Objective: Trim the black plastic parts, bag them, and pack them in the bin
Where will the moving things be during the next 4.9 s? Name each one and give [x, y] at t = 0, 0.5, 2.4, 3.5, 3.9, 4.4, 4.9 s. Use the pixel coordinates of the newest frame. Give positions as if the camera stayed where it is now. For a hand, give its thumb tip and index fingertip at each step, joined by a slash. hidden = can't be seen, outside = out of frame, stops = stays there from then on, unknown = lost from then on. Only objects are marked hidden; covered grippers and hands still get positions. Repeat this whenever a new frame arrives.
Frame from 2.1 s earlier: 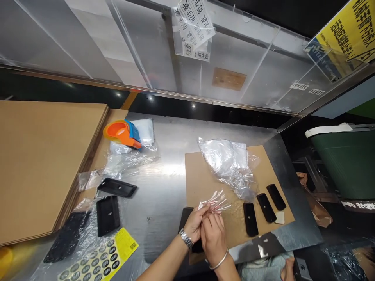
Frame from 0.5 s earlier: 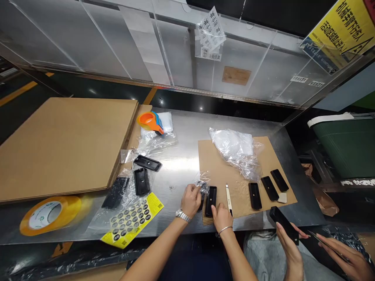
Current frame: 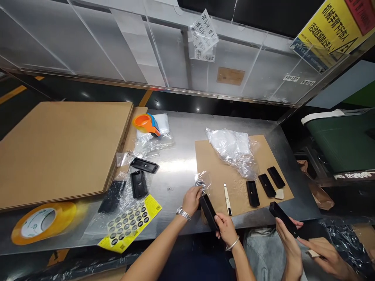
clear plastic bag: [202, 183] [206, 193] hidden [212, 196] stops
black plastic shell: [209, 212] [211, 202] hidden [211, 198] stops
clear plastic bag: hidden hidden [246, 157] [207, 190] [200, 195] [190, 191] [179, 188]
left hand: [200, 191]/[204, 188] [213, 205]/[215, 205] unknown
right hand: [216, 215]/[212, 219] [219, 209]/[217, 209] [245, 151]/[243, 152] [208, 192]/[210, 196] [205, 194]/[206, 198] [202, 196]/[201, 200] [200, 203]/[199, 208]

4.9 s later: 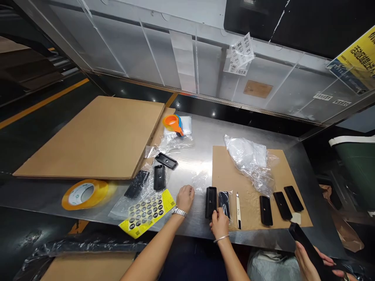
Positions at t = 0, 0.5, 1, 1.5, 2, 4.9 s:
clear plastic bag: [195, 189] [199, 187] [209, 198] [197, 210] [181, 208] hidden
black plastic shell: [211, 202] [209, 206] [209, 198] [201, 208] [186, 205] hidden
left hand: [193, 189]/[195, 191] [200, 198]/[201, 201] [205, 209]/[208, 211] [192, 206]/[194, 204] [179, 205]/[185, 205] unknown
right hand: [212, 209]/[211, 213] [311, 223]/[309, 220] [216, 206]/[218, 198] [209, 215]/[208, 217] [201, 230]/[195, 220] [176, 256]/[180, 247]

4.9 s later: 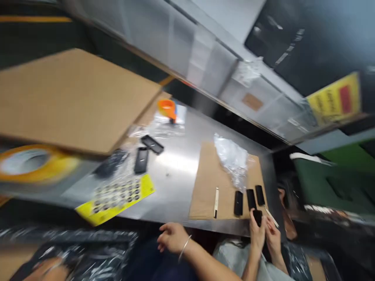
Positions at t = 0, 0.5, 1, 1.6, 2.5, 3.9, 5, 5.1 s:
black plastic shell: [238, 203] [242, 202] [226, 202] [224, 214] [224, 204] stops
right hand: [157, 238]/[161, 231] [271, 218]/[269, 214] [234, 199]/[236, 199] [233, 210]/[237, 198] [236, 206]/[252, 196] [237, 218]/[236, 217] [239, 220]/[241, 208] [239, 220]/[241, 208]

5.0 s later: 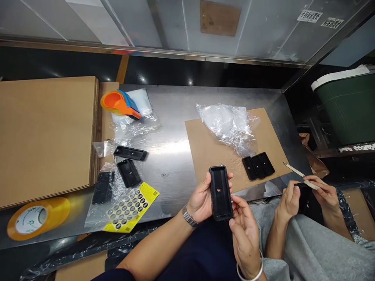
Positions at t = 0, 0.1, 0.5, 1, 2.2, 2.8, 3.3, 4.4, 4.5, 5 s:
black plastic shell: [220, 193] [221, 193] [220, 193] [217, 198] [206, 178] [199, 169] [197, 174] stops
black plastic shell: [250, 168] [250, 168] [250, 168] [250, 168] [248, 164] [245, 168] [227, 182] [224, 184] [223, 186] [220, 190]
left hand: [210, 173]/[228, 174] [211, 173]/[228, 173] [210, 174]/[227, 173] [210, 176]/[225, 173] [204, 165]/[208, 167] [204, 168]/[200, 159] [217, 167]/[222, 160] [213, 164]/[221, 164] [213, 165]/[221, 163] [209, 166]/[219, 164]
right hand: [233, 218]/[235, 199] [233, 218]/[235, 199] [231, 214]/[232, 198] [236, 210]/[236, 195] [247, 176]/[249, 172] [243, 177]/[241, 176] [226, 196]/[231, 188] [219, 211]/[235, 193] [219, 213]/[231, 198] [226, 216]/[232, 203]

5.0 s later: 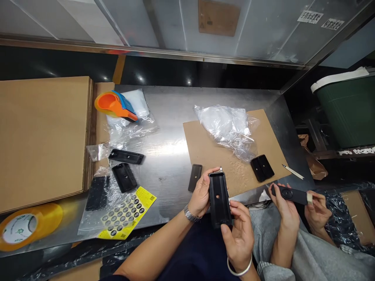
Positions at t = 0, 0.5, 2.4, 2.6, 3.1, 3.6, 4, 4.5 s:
black plastic shell: [219, 199] [218, 205] [209, 233] [215, 228] [212, 204] [216, 210] [216, 216] [215, 206]
right hand: [226, 225]/[231, 211] [223, 227]/[230, 209] [227, 203]/[222, 196] [224, 208]/[222, 201] [211, 221]/[219, 195] [222, 200]/[217, 201] [226, 197]/[221, 208] [223, 213]/[207, 214]

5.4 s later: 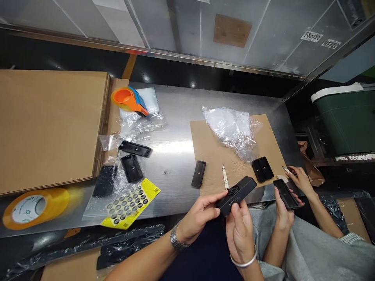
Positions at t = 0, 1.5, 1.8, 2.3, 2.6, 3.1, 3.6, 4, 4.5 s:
black plastic shell: [236, 196] [236, 193] [236, 194] [232, 194] [230, 193] [231, 187] stops
left hand: [222, 211]/[230, 192] [226, 206]/[232, 193] [226, 205]/[232, 193] [224, 202]/[230, 193] [222, 196]/[229, 191] [222, 199]/[227, 188] [224, 193]/[228, 188] stops
right hand: [234, 203]/[235, 187] [232, 201]/[236, 188] [230, 202]/[236, 189] [226, 203]/[235, 188] [226, 201]/[232, 187] [230, 191]/[232, 182] [227, 192]/[232, 182] stops

